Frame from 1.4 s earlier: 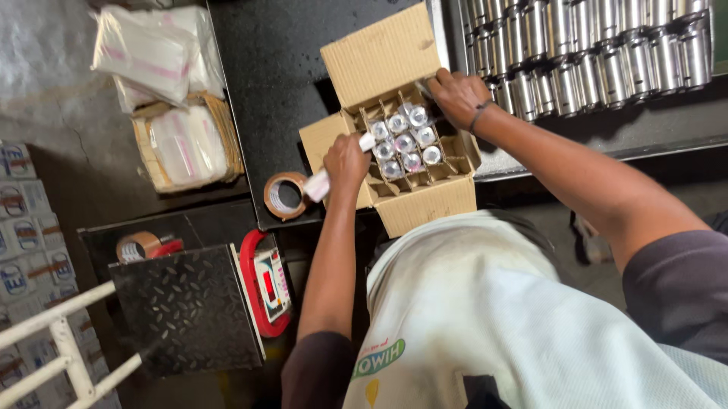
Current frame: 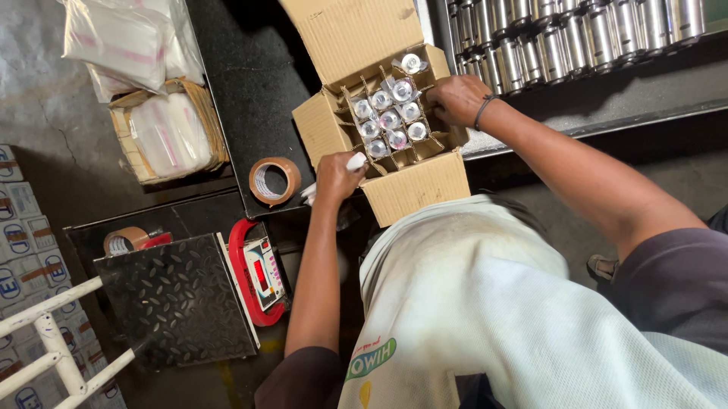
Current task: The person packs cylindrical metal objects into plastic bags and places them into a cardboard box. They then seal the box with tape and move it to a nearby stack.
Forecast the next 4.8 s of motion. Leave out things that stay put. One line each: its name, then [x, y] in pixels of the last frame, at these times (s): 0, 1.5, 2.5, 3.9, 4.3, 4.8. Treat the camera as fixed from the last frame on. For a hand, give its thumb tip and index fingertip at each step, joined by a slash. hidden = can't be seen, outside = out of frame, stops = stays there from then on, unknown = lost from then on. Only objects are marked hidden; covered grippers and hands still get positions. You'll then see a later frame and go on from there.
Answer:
bundle of folded plastic bags: [336, 178] [382, 152] [404, 173] [393, 140] [362, 155] [425, 159]
steel cylinder: hidden hidden hidden hidden [512, 72] [431, 144]
clear plastic bag: hidden [431, 157] [437, 159] [438, 153] [386, 142] [397, 151]
left hand: [370, 167]/[363, 164] [421, 136]/[408, 124] [397, 141]/[401, 138] [413, 142]/[410, 141] [383, 147]/[377, 148] [436, 153]/[435, 149]
right hand: [435, 110]/[431, 104] [447, 147]/[458, 123] [450, 137]/[438, 131] [439, 149]/[444, 129] [487, 92]/[514, 80] [440, 146]/[435, 129]

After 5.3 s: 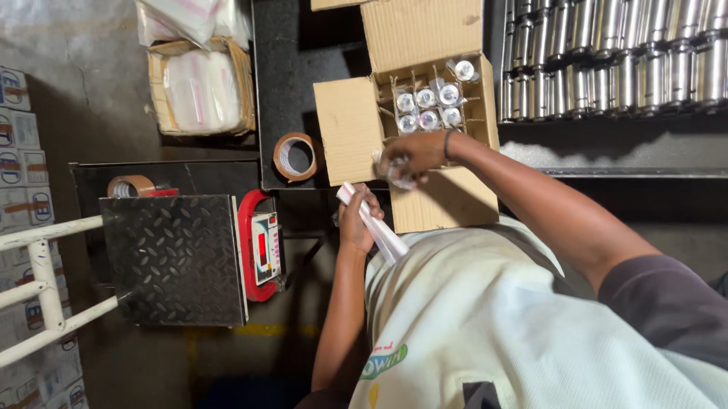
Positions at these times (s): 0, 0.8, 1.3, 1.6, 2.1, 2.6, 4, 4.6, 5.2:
bundle of folded plastic bags: [372, 222] [370, 205] [396, 150] [397, 146] [440, 155] [389, 198] [463, 164] [409, 196] [418, 170]
steel cylinder: hidden hidden hidden [543, 91] [459, 152] [427, 164] hidden [425, 163] [425, 163]
steel cylinder: hidden hidden hidden hidden hidden hidden [480, 151] [444, 157] hidden
clear plastic bag: hidden hidden [440, 154] [422, 136] [442, 135] [427, 164] hidden [425, 163] [425, 163]
clear plastic bag: hidden hidden hidden hidden hidden hidden [436, 143] [444, 157] hidden
left hand: [362, 188]/[364, 189] [370, 179]/[377, 177] [417, 148]/[411, 141] [419, 143]/[410, 141] [456, 145]/[458, 137] [390, 172]/[398, 165] [461, 170]/[467, 157] [412, 171]/[426, 169] [438, 140]/[439, 139]
right hand: [396, 174]/[384, 159] [381, 168]/[374, 151] [445, 162]/[452, 137] [512, 93]/[549, 60] [469, 155]/[474, 140] [442, 201]/[436, 156] [471, 166]/[470, 144] [440, 173]/[460, 150] [469, 142]/[473, 144]

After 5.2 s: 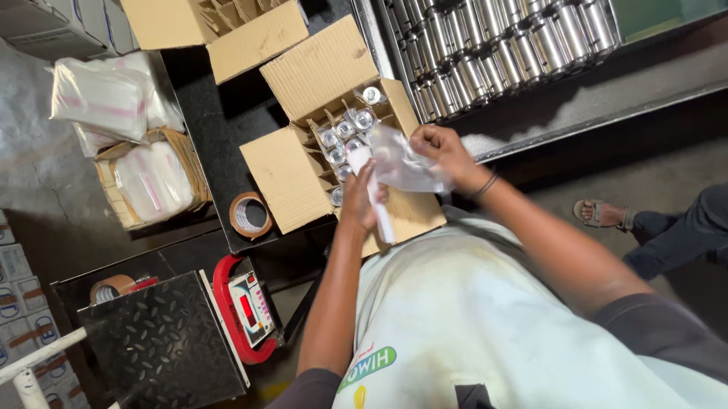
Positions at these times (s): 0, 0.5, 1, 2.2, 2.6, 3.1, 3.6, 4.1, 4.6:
bundle of folded plastic bags: [371, 191] [356, 174] [398, 173] [365, 176] [364, 166] [389, 189] [365, 221] [368, 192] [348, 172]
steel cylinder: hidden [488, 77] [420, 147] hidden [408, 167] stops
steel cylinder: hidden hidden hidden hidden [565, 39] [420, 160] [395, 129] hidden hidden
clear plastic bag: [406, 162] [387, 162] [401, 153] hidden [408, 167] stops
clear plastic bag: hidden hidden hidden [394, 165] [391, 148] [399, 165] [395, 129] hidden hidden
clear plastic bag: hidden hidden hidden hidden hidden hidden hidden [414, 170] [375, 145]
left hand: [378, 159]/[381, 157] [375, 170]/[369, 173] [407, 167]/[396, 155] [385, 162]/[381, 166] [383, 161]/[381, 164] [400, 168]/[407, 169] [364, 192]/[367, 189] [378, 165]/[375, 160] [364, 161]/[360, 164]
right hand: [403, 153]/[409, 153] [465, 94]/[486, 78] [427, 156]/[415, 149] [406, 160]/[409, 142] [520, 80]/[554, 58] [419, 172]/[413, 169] [405, 141]/[398, 126] [398, 157]/[404, 155] [474, 33]/[506, 10]

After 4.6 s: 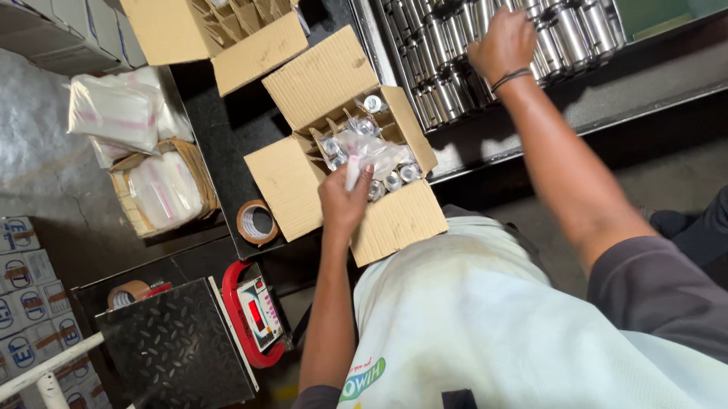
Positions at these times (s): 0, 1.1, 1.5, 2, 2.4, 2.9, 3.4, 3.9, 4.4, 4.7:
bundle of folded plastic bags: [351, 178] [373, 215] [370, 198] [351, 177] [394, 177] [361, 222] [368, 215] [368, 193] [357, 179] [360, 182]
steel cylinder: [504, 17] [391, 130] [392, 138] stops
steel cylinder: hidden hidden hidden [467, 30] [406, 161] [384, 119] stops
steel cylinder: hidden hidden hidden hidden hidden hidden hidden hidden [533, 61] [403, 167]
clear plastic bag: [377, 152] [393, 129] [393, 138] [393, 138] [393, 138] hidden hidden hidden hidden hidden
clear plastic bag: hidden hidden [411, 175] [380, 156] [382, 175] [384, 119] stops
clear plastic bag: hidden hidden hidden hidden hidden hidden hidden [414, 183] [385, 160] [381, 138]
left hand: [366, 167]/[363, 170] [373, 191]/[380, 186] [388, 165]/[381, 164] [364, 165]/[362, 169] [395, 170]/[404, 163] [357, 191]/[360, 187] [362, 186]/[369, 178] [383, 169]/[380, 160] [375, 170]/[372, 179] [378, 172]/[383, 175]
right hand: [476, 36]/[508, 12] [384, 156]/[384, 140] [406, 159]/[413, 148] [457, 41]/[482, 42] [414, 170]/[401, 163] [383, 123]/[385, 112] unknown

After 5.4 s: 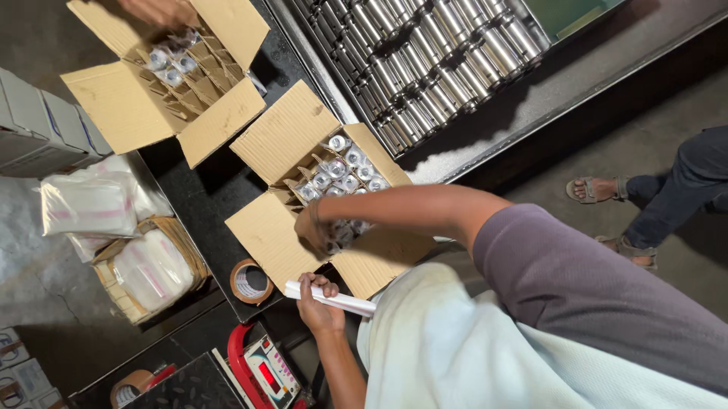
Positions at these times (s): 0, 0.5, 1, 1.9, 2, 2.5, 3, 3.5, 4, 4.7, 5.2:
bundle of folded plastic bags: [330, 299] [347, 252] [321, 233] [341, 224] [346, 219] [346, 271] [338, 269] [351, 214] [337, 216] [347, 279] [337, 248]
steel cylinder: hidden hidden hidden [426, 121] [408, 175] [317, 202] [305, 213] [310, 218] [310, 218] hidden hidden
steel cylinder: hidden hidden hidden hidden hidden hidden hidden hidden [405, 138] [302, 204] [296, 206]
clear plastic bag: hidden hidden [404, 158] [350, 189] [358, 190] [312, 208] [305, 213] [310, 218] [310, 218] hidden hidden
clear plastic bag: hidden hidden hidden hidden hidden hidden hidden [373, 217] [344, 190] [302, 204] [296, 206]
left hand: [304, 277]/[312, 277] [321, 240]/[322, 228] [344, 214]/[341, 217] [347, 211]/[339, 209] [356, 209]/[349, 204] [318, 246]/[327, 249] [331, 248]/[332, 238] [360, 206]/[350, 206] [345, 202]/[343, 207] [324, 250]/[327, 248] [314, 235]/[318, 223]
right hand: [321, 246]/[317, 237] [333, 225]/[334, 222] [415, 165]/[401, 139] [438, 129]/[440, 139] [423, 159]/[414, 166] [325, 210]/[323, 206] [308, 231]/[307, 221] [378, 209]/[373, 184] [418, 139]/[425, 148] [301, 217]/[291, 201] [330, 230]/[329, 217]

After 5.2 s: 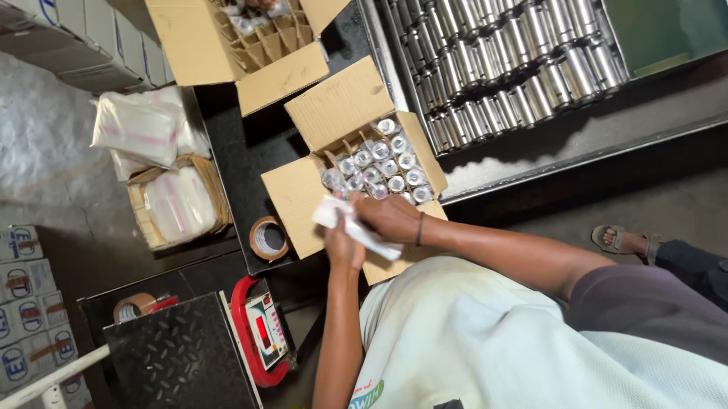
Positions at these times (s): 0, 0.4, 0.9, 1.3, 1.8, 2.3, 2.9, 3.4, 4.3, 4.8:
bundle of folded plastic bags: [356, 228] [382, 217] [353, 192] [365, 213] [360, 244] [385, 202] [363, 195] [364, 248] [379, 205] [374, 189]
steel cylinder: hidden hidden [431, 113] [394, 202] [325, 160] stops
steel cylinder: hidden hidden hidden hidden hidden hidden [397, 178] [343, 151] stops
clear plastic bag: hidden [406, 210] [375, 171] [380, 198] [325, 160] stops
clear plastic bag: hidden hidden hidden hidden hidden [400, 212] [381, 173] [343, 151] stops
clear plastic bag: hidden hidden hidden hidden hidden hidden hidden hidden [417, 209] [399, 175]
left hand: [337, 211]/[343, 200] [389, 193]/[385, 197] [363, 180]/[360, 182] [356, 191]/[360, 189] [358, 217]/[362, 211] [393, 186]/[392, 186] [378, 184]/[378, 187] [350, 214]/[350, 212] [394, 198]/[384, 192] [387, 184]/[382, 179]
right hand: [356, 209]/[357, 197] [396, 193]/[389, 164] [442, 108]/[448, 125] [394, 182]/[386, 174] [359, 175]/[350, 145] [404, 194]/[396, 168] [418, 165]/[414, 174] [342, 156]/[338, 137] [428, 196]/[420, 166] [458, 159]/[457, 165]

